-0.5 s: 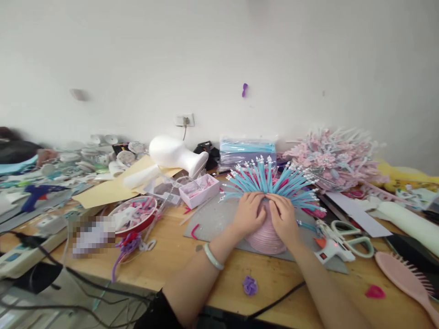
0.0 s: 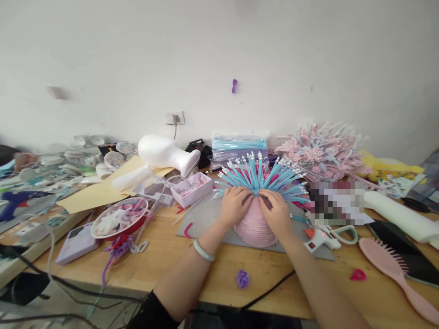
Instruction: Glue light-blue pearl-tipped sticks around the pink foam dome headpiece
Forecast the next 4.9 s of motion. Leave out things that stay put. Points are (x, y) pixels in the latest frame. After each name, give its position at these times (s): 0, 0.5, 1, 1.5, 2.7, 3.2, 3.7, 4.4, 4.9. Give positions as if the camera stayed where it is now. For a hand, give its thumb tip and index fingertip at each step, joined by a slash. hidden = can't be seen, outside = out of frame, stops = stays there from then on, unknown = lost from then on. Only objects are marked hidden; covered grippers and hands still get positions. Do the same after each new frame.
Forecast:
left hand: (252, 197)/(253, 195) (252, 197)/(254, 197) (251, 196)/(253, 197) (252, 196)/(253, 195) (196, 187)/(200, 184) (195, 192)/(197, 194) unknown

